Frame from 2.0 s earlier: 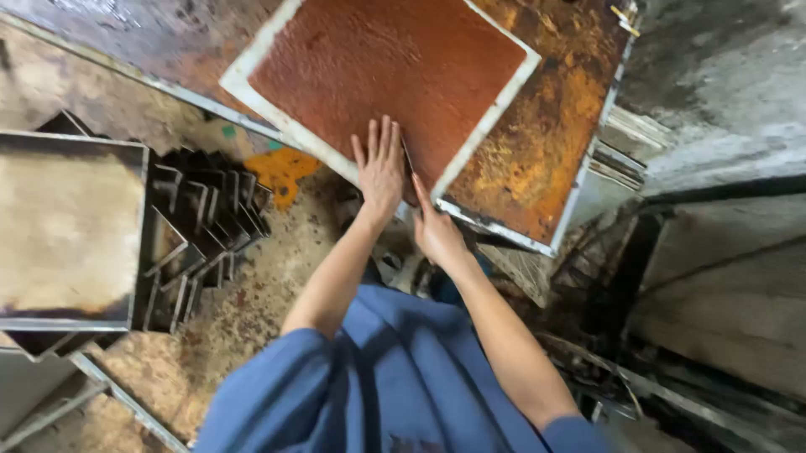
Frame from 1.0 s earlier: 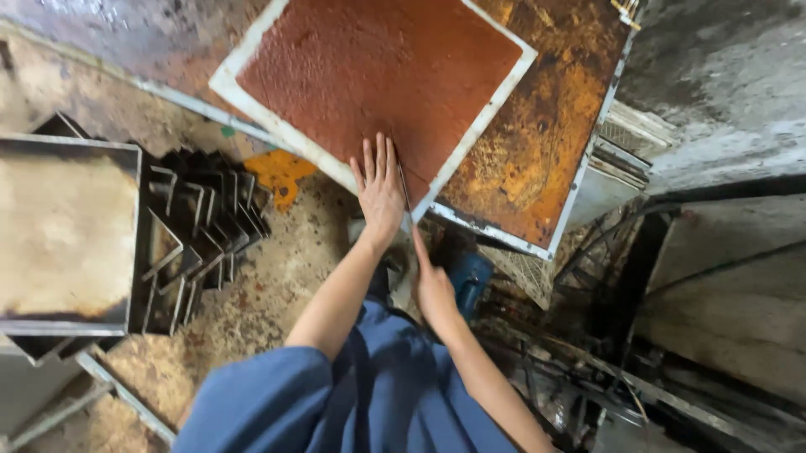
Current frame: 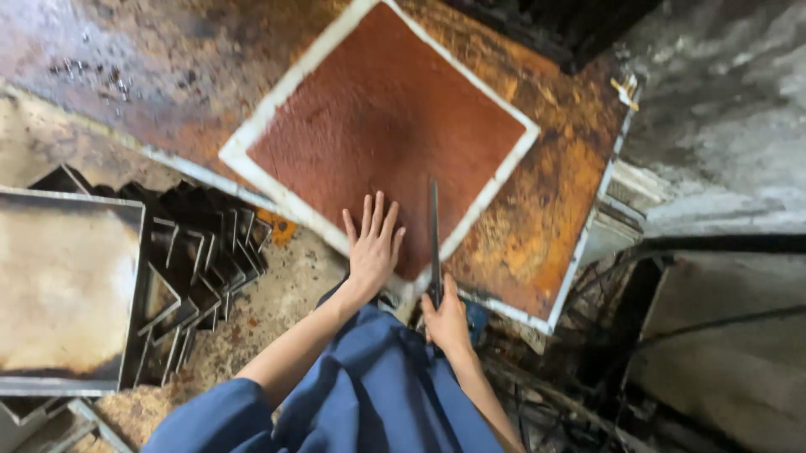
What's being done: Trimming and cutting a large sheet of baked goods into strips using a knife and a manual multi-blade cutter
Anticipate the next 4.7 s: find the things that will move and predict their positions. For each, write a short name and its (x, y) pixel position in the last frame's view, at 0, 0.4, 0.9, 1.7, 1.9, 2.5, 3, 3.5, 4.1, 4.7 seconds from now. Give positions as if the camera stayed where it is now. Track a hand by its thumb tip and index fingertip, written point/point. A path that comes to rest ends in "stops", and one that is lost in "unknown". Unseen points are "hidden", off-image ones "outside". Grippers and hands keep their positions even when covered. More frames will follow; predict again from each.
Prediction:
long knife with black handle: (436, 245) (392, 37) (386, 19) (387, 28) (389, 33) (395, 69) (404, 100) (414, 134) (421, 186) (435, 231)
left hand: (404, 231)/(396, 204) (381, 22)/outside (382, 31)/(376, 2) (385, 39)/(377, 14) (381, 37)/(376, 13) (389, 68)/(383, 40) (398, 105)/(394, 80) (411, 149)/(407, 123) (411, 170)/(407, 143) (421, 207)/(417, 180)
right hand: (422, 297)/(444, 274) (394, 84)/(406, 58) (389, 73)/(393, 32) (388, 73)/(393, 35) (389, 74)/(393, 39) (395, 117)/(402, 78) (407, 148)/(413, 109) (415, 178)/(420, 139) (421, 232)/(423, 193) (438, 279)/(437, 239)

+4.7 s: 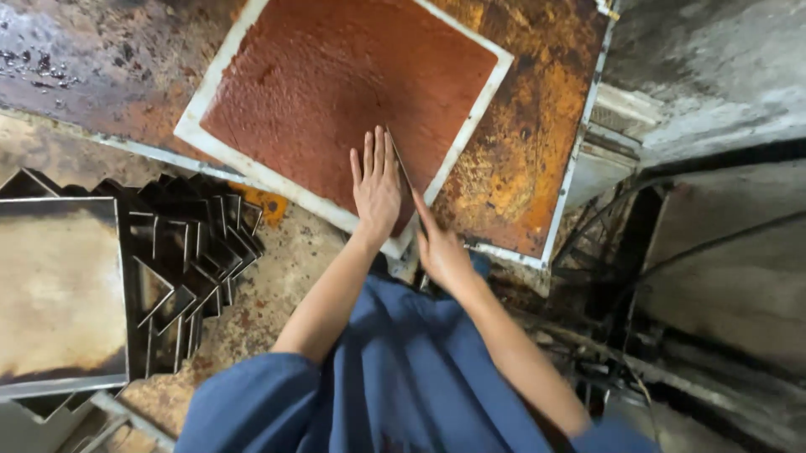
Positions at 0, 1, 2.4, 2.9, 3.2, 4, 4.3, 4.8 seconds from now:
long knife with black handle: (411, 186) (428, 244) (432, 190) (428, 165) (383, 21) outside (378, 4) outside
left hand: (396, 164)/(388, 134) (399, 167)/(391, 139) (420, 230)/(411, 189) (401, 192)/(394, 160) (375, 21)/outside (368, 13)/outside stops
right hand: (420, 235)/(414, 194) (439, 310)/(437, 267) (418, 230)/(433, 203) (425, 213)/(438, 186) (382, 73)/(385, 35) (377, 43)/(376, 1) (395, 60)/(393, 12) (384, 47)/(381, 6)

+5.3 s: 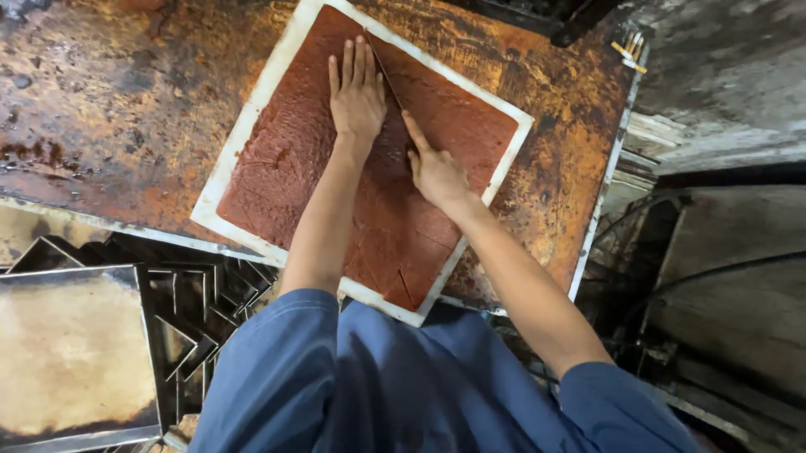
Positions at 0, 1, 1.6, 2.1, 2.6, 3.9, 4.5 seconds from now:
long knife with black handle: (397, 101) (421, 156) (439, 206) (442, 219) (461, 273) (465, 191) (438, 110)
left hand: (381, 74)/(367, 42) (420, 170)/(410, 142) (430, 197)/(420, 168) (431, 205)/(424, 175) (433, 203)/(425, 174) (425, 148)/(411, 122) (421, 97)/(411, 66)
right hand: (410, 152)/(407, 111) (433, 202)/(428, 160) (444, 252)/(440, 210) (449, 267)/(447, 227) (469, 328)/(467, 287) (458, 249)/(467, 201) (437, 166)/(436, 124)

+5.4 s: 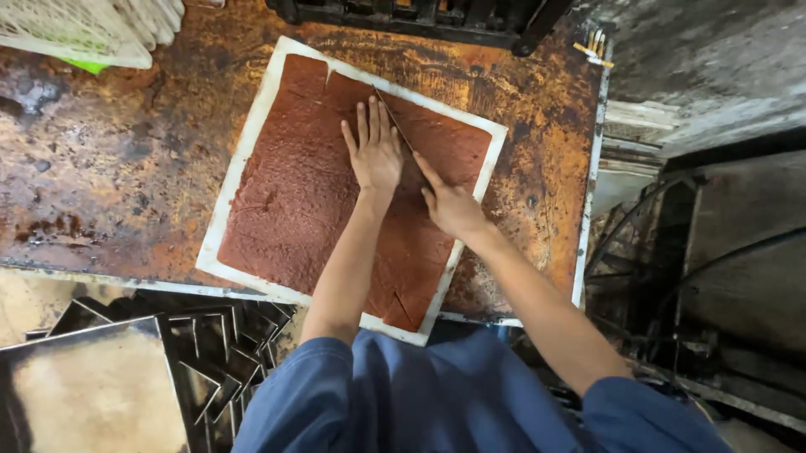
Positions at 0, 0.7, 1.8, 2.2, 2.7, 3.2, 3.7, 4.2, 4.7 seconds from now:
long knife with black handle: (407, 143) (422, 166) (457, 227) (480, 274) (467, 202) (451, 158) (447, 154) (453, 163) (466, 169)
left hand: (394, 129)/(381, 103) (412, 161)/(398, 135) (432, 196)/(419, 170) (434, 195)/(421, 170) (427, 202)/(415, 176) (435, 146)/(419, 120) (434, 143)/(421, 115) (433, 144)/(421, 118) (438, 149)/(420, 122)
right hand: (420, 200)/(409, 159) (436, 211)/(427, 174) (474, 288)/(470, 249) (499, 338)/(495, 299) (458, 259)/(473, 232) (458, 213)/(455, 174) (459, 209)/(454, 174) (472, 213)/(463, 178) (484, 223)/(472, 184)

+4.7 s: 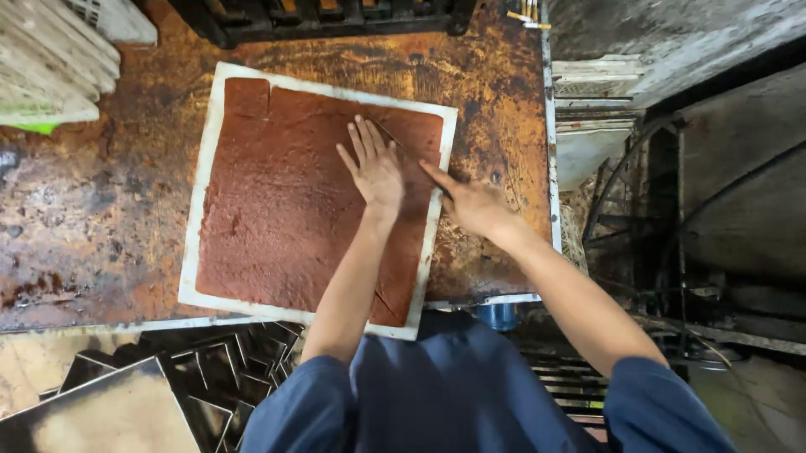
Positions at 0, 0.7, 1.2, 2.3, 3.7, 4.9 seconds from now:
long knife with black handle: (413, 159) (407, 149) (424, 163) (457, 225) (448, 124) (411, 119)
left hand: (391, 144)/(368, 120) (426, 184)/(406, 156) (427, 184)/(408, 155) (421, 184)/(404, 156) (423, 162)/(405, 132) (431, 157)/(419, 133)
right hand: (442, 207)/(423, 171) (445, 210)/(426, 173) (457, 215)/(439, 179) (481, 288)/(470, 245) (442, 178)/(447, 171) (435, 167)/(420, 131)

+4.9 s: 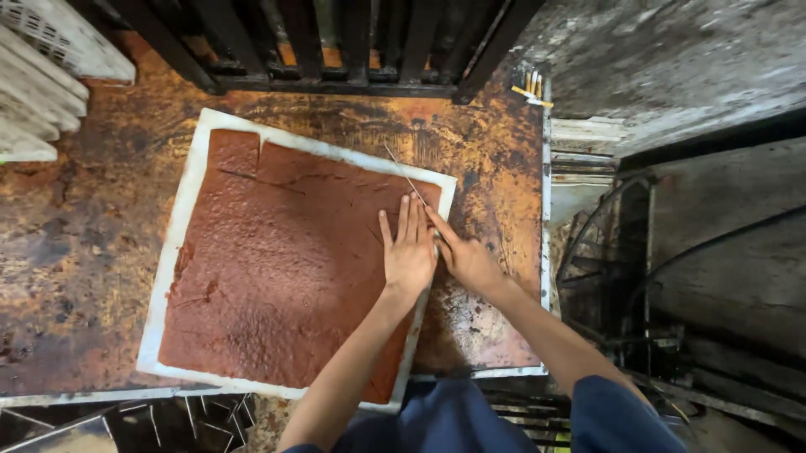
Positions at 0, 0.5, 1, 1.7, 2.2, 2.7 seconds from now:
long knife with black handle: (417, 194) (428, 201) (465, 277) (509, 293) stops
left hand: (433, 230)/(422, 204) (434, 229)/(426, 201) (428, 227)/(418, 202) (433, 184)/(425, 163) (238, 111)/(229, 96) (262, 155)/(251, 127)
right hand: (437, 245)/(426, 209) (445, 257)/(438, 219) (487, 346)/(486, 311) (515, 366)/(531, 348) (482, 404)/(483, 393) (391, 417)/(392, 396)

